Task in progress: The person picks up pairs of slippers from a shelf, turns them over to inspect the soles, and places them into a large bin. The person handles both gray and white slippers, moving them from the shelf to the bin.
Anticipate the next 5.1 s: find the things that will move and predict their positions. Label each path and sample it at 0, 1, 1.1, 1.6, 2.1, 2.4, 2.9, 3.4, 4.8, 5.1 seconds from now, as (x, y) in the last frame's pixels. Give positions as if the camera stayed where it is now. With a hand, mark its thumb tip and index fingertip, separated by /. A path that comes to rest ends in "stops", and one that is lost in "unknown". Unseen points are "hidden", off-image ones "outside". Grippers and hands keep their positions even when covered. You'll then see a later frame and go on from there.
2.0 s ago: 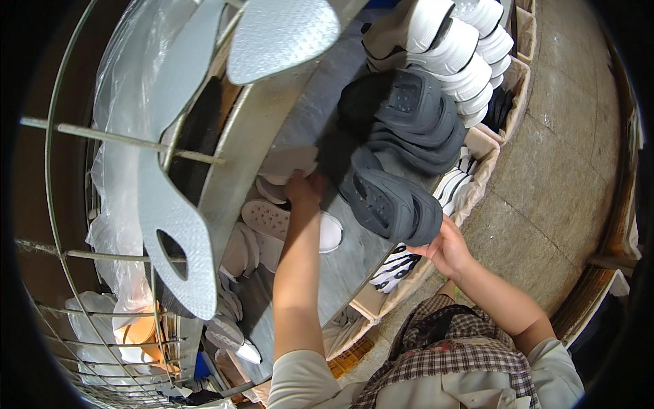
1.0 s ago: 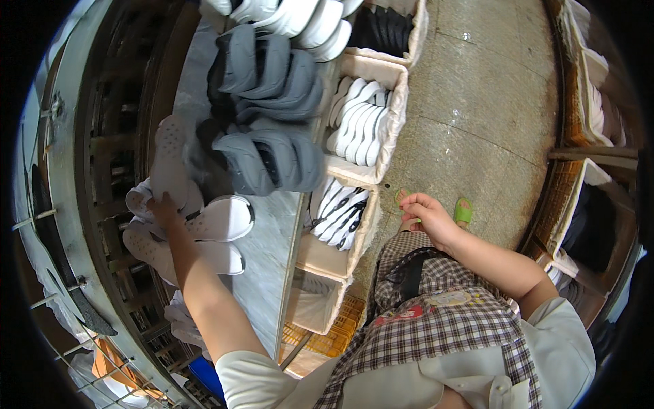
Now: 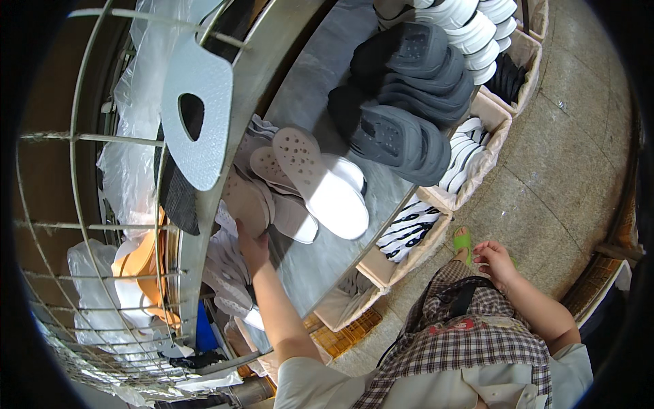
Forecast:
stack of three white soles with black tread: (320, 182) (330, 164) (325, 164) (327, 173) stops
stack of five white soles with black tread: (285, 202) (262, 311) (264, 323) (302, 306) (315, 294) (328, 303) (347, 342) (348, 397) (404, 379) (403, 380)
small stack of white soles: (243, 201) (245, 205) (245, 205) (245, 205) (257, 185) (258, 245) (264, 272) hidden (277, 277) (277, 277)
left hand: (236, 219)/(245, 217) (283, 313)/(286, 296) (289, 325)/(295, 307) (326, 321)/(316, 287) (254, 185)/(262, 181) (268, 256)/(273, 247) (258, 270)/(263, 261) (331, 361)/(329, 326) (383, 329)/(405, 327) (384, 336)/(401, 325)
right hand: (479, 251)/(477, 249) (371, 193)/(371, 171) (374, 197)/(374, 174) (354, 303)/(358, 268) (358, 307)/(363, 274) (372, 316)/(372, 280) (389, 338)/(384, 301) (403, 372)/(424, 322) (457, 346)/(436, 349) (451, 353)/(438, 341)

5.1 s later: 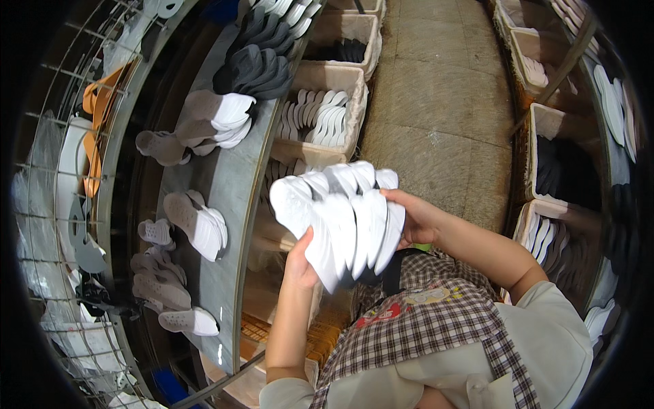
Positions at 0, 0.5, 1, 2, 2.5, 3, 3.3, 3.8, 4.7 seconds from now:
stack of five white soles with black tread: (340, 222) (317, 200) (305, 196) (336, 232) (322, 237) (330, 241) (339, 239) (340, 244) (347, 250)
left hand: (310, 227)/(326, 218) (290, 250)/(297, 219) (272, 235)/(277, 208) (309, 202)/(316, 183) unknown
right hand: (381, 190)/(370, 208) (382, 221)/(377, 167) (380, 237)/(373, 181) (406, 211)/(381, 188) (407, 221)/(371, 191) (420, 229)/(376, 206) (427, 224)/(382, 208) (404, 244)/(377, 205) (369, 249)/(346, 188)

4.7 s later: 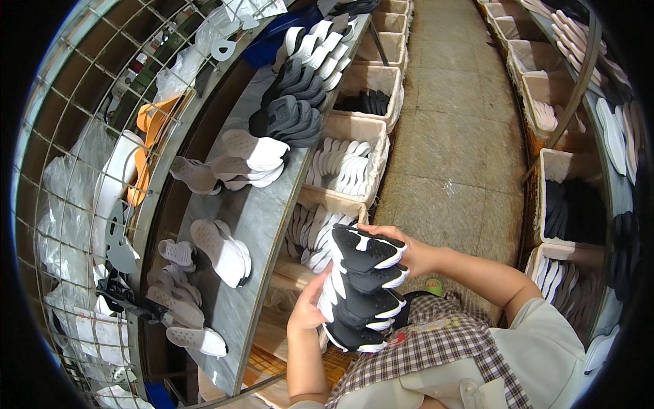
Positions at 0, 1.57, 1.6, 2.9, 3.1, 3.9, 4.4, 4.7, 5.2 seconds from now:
stack of five white soles with black tread: (363, 286) (385, 275) (388, 275) (302, 242) (309, 234) (295, 244) (303, 234) (303, 234) hidden
left hand: (334, 300)/(338, 273) (369, 290)/(376, 272) (372, 288)/(380, 274) (297, 248)/(282, 240) (304, 247)/(289, 239) (289, 241)/(276, 234) (301, 244)/(289, 238) (360, 285)/(364, 264) (205, 191)/(209, 200)
right hand: (382, 287)/(366, 233) (404, 278)/(405, 238) (406, 276)/(411, 240) (379, 298)/(387, 288) (370, 291)/(369, 282) (366, 296)/(369, 288) (384, 284)/(386, 277) (391, 278)/(392, 270) (396, 265)/(399, 261)

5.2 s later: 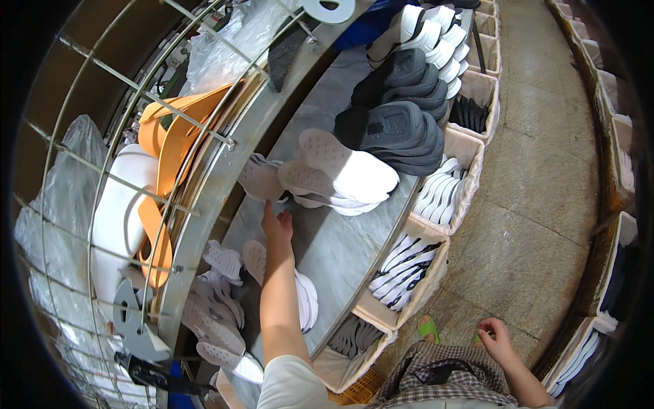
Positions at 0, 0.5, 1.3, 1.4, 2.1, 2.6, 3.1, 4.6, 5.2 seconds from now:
stack of three white soles with black tread: (342, 174) (342, 174) (345, 176) (349, 192) (445, 336) (462, 344) (465, 356) (477, 340) (469, 342)
left hand: (268, 201)/(271, 209) (286, 194)/(298, 190) (334, 174)/(335, 182) (340, 192)/(340, 196) (413, 335)/(423, 303) (428, 328)/(445, 316) (453, 331)/(472, 320) (455, 331)/(454, 310) (447, 327)/(450, 307)
right hand: (480, 333)/(482, 328) (453, 336)/(458, 329) (492, 345)/(495, 338) (493, 337)/(495, 331) (475, 351)/(464, 302) (511, 326)/(479, 310) (504, 317)/(469, 328) (504, 373)/(504, 314) (506, 380)/(504, 320)

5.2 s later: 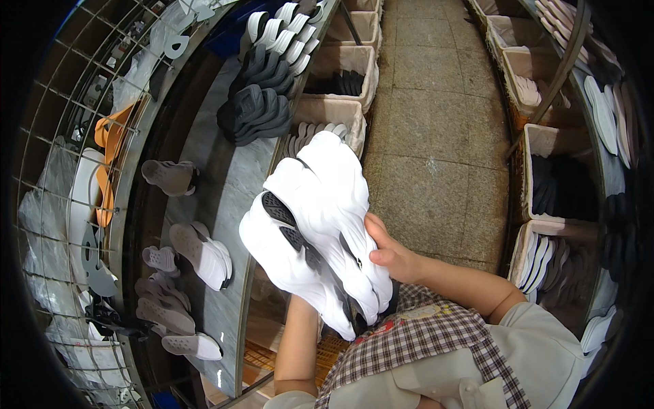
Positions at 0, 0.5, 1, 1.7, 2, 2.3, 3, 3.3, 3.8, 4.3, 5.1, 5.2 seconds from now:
stack of three white soles with black tread: (322, 233) (335, 251) (326, 250) (330, 237) (335, 246) (320, 246) (249, 199) (239, 196) (231, 190) stops
stack of four white soles with black tread: (171, 177) (171, 177) (171, 177) (171, 177) (171, 177) (171, 177) (171, 177) (171, 176) (166, 192) (214, 275) (362, 241) (372, 251)
left hand: (314, 235)/(318, 222) (320, 238)/(339, 227) (315, 250)/(336, 237) (277, 264)/(299, 240) (329, 258)/(323, 246) (296, 252)/(272, 240) (189, 196)/(189, 200) (181, 183)/(189, 181) (160, 208)/(169, 204) (263, 354)/(261, 336) (324, 234)/(336, 231) (339, 234)/(353, 237)
right hand: (366, 257)/(355, 212) (378, 239)/(352, 227) (389, 253)/(347, 229) (397, 239)/(358, 224) (378, 250)/(348, 234) (367, 245)/(334, 243) (286, 187)/(281, 192) (294, 181)/(289, 187) (290, 190)/(295, 189) (249, 269)/(238, 267) (386, 223)/(354, 240) (396, 230)/(369, 255)

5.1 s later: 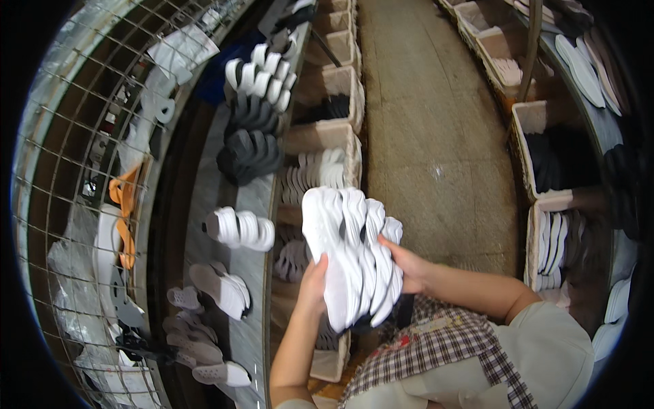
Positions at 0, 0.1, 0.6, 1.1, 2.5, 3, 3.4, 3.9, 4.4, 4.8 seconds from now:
stack of four white soles with black tread: (352, 256) (365, 264) (369, 271) (361, 270) (353, 268) (335, 248) (325, 240) (344, 273) (341, 273) (349, 267)
left hand: (323, 255)/(336, 251) (339, 253)/(354, 254) (343, 260)/(360, 261) (338, 260)/(355, 258) (326, 258)/(342, 255) (314, 272)/(316, 249) (311, 266)/(314, 249) (333, 278)/(338, 263) (306, 269)/(325, 247) (303, 275)/(332, 250)
right hand: (377, 235)/(352, 256) (391, 241)/(371, 268) (394, 250)/(377, 278) (386, 252)/(375, 277) (379, 249)/(367, 273) (362, 251)/(373, 233) (361, 270)/(371, 218) (371, 247)/(347, 221) (380, 267)/(359, 223) (403, 260)/(371, 241)

